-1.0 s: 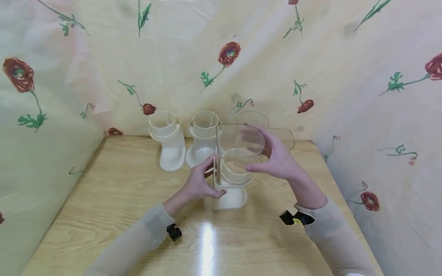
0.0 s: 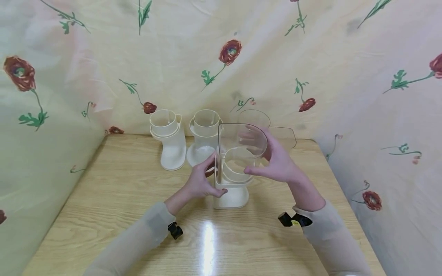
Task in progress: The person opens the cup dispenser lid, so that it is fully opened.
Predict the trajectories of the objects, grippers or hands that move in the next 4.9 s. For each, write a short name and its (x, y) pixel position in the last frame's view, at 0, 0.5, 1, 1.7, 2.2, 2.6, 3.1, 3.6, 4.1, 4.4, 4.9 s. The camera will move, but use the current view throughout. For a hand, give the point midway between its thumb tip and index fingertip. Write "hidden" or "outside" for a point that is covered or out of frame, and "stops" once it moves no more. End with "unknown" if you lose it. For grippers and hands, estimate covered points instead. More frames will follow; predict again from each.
clear plastic dispenser lid: (240, 151) (241, 149) (241, 151) (240, 151) (243, 153) (241, 152) (240, 152) (236, 153) (234, 154) (228, 155) (227, 154)
white cup dispenser base: (233, 180) (234, 180) (234, 180) (234, 180) (234, 179) (233, 179) (232, 179) (231, 183) (230, 183) (226, 185) (226, 185)
left hand: (231, 170) (232, 172) (233, 175) (233, 174) (232, 176) (229, 174) (228, 175) (226, 179) (224, 177) (222, 175) (221, 172)
right hand: (253, 148) (254, 143) (251, 147) (250, 154) (255, 151) (258, 150) (254, 151) (251, 154) (245, 152) (240, 154) (236, 154)

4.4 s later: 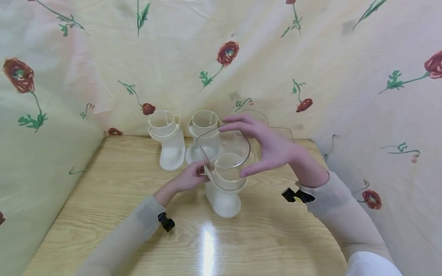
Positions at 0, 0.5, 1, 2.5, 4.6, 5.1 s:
clear plastic dispenser lid: (225, 155) (225, 154) (236, 142) (340, 137) (300, 149) (299, 148)
white cup dispenser base: (224, 186) (224, 185) (225, 185) (148, 171) hidden hidden
left hand: (220, 175) (219, 173) (219, 168) (147, 151) unknown
right hand: (238, 154) (234, 154) (247, 141) (348, 131) (313, 141) (311, 140)

